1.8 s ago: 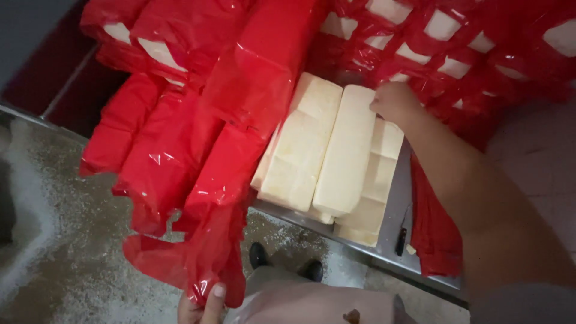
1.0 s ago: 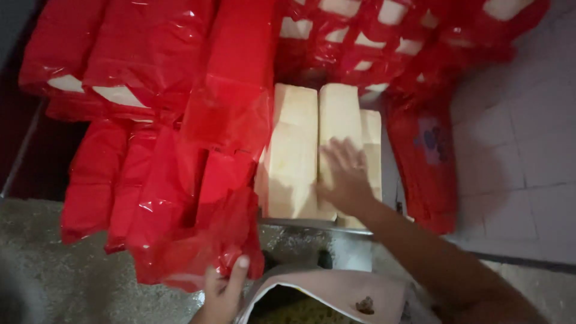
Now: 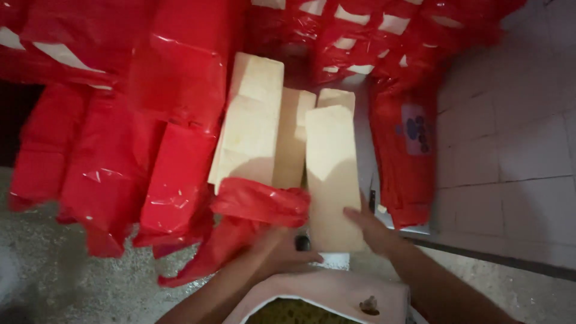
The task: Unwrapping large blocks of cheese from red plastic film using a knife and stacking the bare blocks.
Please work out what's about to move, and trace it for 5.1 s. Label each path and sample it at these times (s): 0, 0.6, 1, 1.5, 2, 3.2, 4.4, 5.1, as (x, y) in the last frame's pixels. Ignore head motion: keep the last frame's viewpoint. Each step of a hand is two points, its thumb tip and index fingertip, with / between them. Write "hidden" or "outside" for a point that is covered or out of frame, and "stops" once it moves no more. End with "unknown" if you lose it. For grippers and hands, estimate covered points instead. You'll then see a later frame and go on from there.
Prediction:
pale cheese block: (333, 178) (335, 178) (336, 177) (336, 177) (336, 176) (338, 177) (407, 187) (422, 167)
red plastic bag: (243, 221) (280, 233) (281, 236) (282, 234) (283, 240) (288, 223) (330, 197) (284, 151)
left hand: (324, 260)/(312, 222) (348, 258)/(324, 217) (346, 261)/(324, 220) (346, 258)/(322, 219) (347, 261)/(324, 223) (347, 259)/(331, 223) (451, 202)/(388, 165) (488, 155)/(437, 138)
right hand: (347, 206)/(347, 189) (343, 122)/(345, 121) (341, 120)/(350, 122) (350, 141)/(351, 140) (349, 142)/(358, 142) (359, 226)/(367, 199) (411, 261)/(410, 266) (407, 256)/(404, 255)

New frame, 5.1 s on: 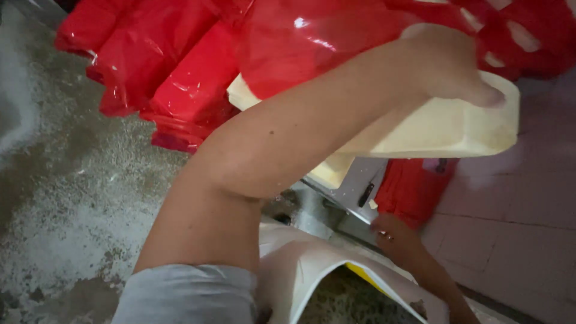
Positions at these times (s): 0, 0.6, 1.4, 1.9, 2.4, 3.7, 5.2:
pale cheese block: (432, 123) (416, 100) (397, 127) (391, 123) (358, 111) (234, 85) (113, 0)
red plastic bag: (311, 45) (316, 46) (344, 22) (403, 56) (388, 61) (233, 84) outside
left hand: (503, 100)/(460, 90) (423, 44)/(416, 39) (422, 104)/(434, 82) (384, 136)/(396, 72) (315, 151)/(323, 147) (194, 95)/(175, 33) (123, 9)/outside
right hand: (379, 237)/(376, 236) (378, 242)/(379, 238) (431, 60)/(428, 12) (428, 136)/(445, 81) (390, 146)/(378, 149) (242, 104)/(230, 103) (285, 250)/(285, 244)

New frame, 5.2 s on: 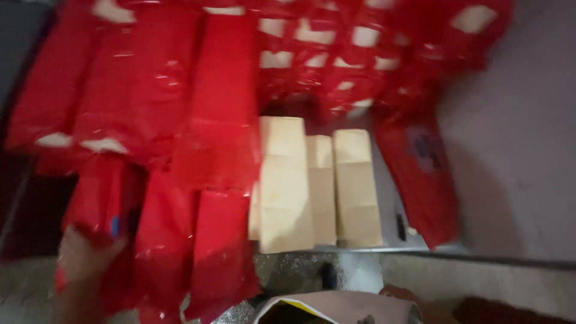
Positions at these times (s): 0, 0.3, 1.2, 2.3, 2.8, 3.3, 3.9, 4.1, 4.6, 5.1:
pale cheese block: (104, 229) (105, 217) (111, 234) stops
red plastic bag: (104, 229) (110, 217) (116, 234) stops
red plastic bag: hidden hidden (460, 165) (426, 284) outside (245, 314) (208, 263) stops
left hand: (126, 239)/(69, 227) (130, 230)/(80, 224) (389, 278)/(380, 260) (403, 284)/(399, 273) outside unknown
right hand: outside (403, 281)/(403, 277) (469, 193)/(469, 187) (433, 288)/(425, 280) (344, 190)/(328, 177) (351, 223)/(348, 223) (337, 242)/(337, 241) (330, 206)/(323, 198) (311, 146)/(305, 145) (310, 200)/(315, 175)

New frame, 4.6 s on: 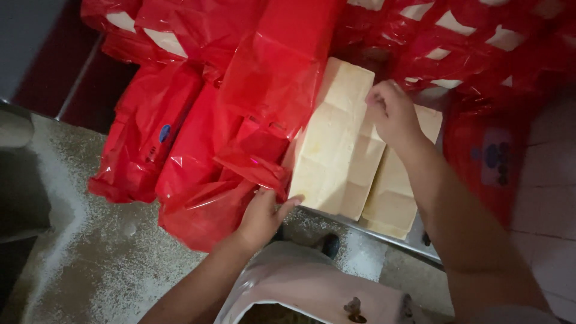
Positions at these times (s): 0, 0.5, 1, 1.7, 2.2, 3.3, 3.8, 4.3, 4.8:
pale cheese block: (331, 137) (331, 138) (336, 133) (400, 109) (389, 117) (389, 103) (376, 115) (330, 163) (381, 190)
red plastic bag: (225, 193) (224, 190) (237, 174) (311, 99) (312, 102) (286, 81) (329, 158) (323, 93) (439, 122)
left hand: (300, 203)/(279, 204) (305, 195)/(291, 195) (306, 153)/(311, 162) (441, 87)/(398, 76) (434, 122)/(393, 104) (489, 97)/(448, 24) (436, 124)/(413, 64) (312, 231)/(309, 170) (420, 210)/(422, 184)
right hand: (374, 104)/(368, 101) (350, 163)/(366, 137) (365, 151)/(359, 136) (418, 131)/(438, 98) (414, 148)/(421, 135) (460, 248)/(458, 248) unknown

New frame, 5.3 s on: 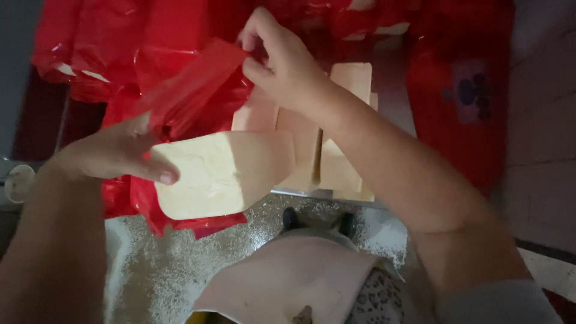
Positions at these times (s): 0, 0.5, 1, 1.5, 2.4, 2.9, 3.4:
pale cheese block: (220, 171) (228, 159) (231, 162) (171, 158) (176, 151) (194, 149) (193, 151)
red plastic bag: (200, 90) (216, 92) (211, 97) (148, 97) (125, 120) (129, 131) (135, 137)
left hand: (174, 181)/(192, 93) (185, 162)/(194, 117) (199, 181)/(183, 149) (104, 135)/(128, 126) (87, 144)/(114, 128) (90, 143)/(111, 135) (90, 146)/(104, 156)
right hand: (247, 59)/(252, 50) (254, 111)/(262, 95) (264, 173)/(272, 138) (152, 177)/(160, 143) (183, 158)/(158, 116) (267, 157)/(257, 126) (271, 161)/(261, 128)

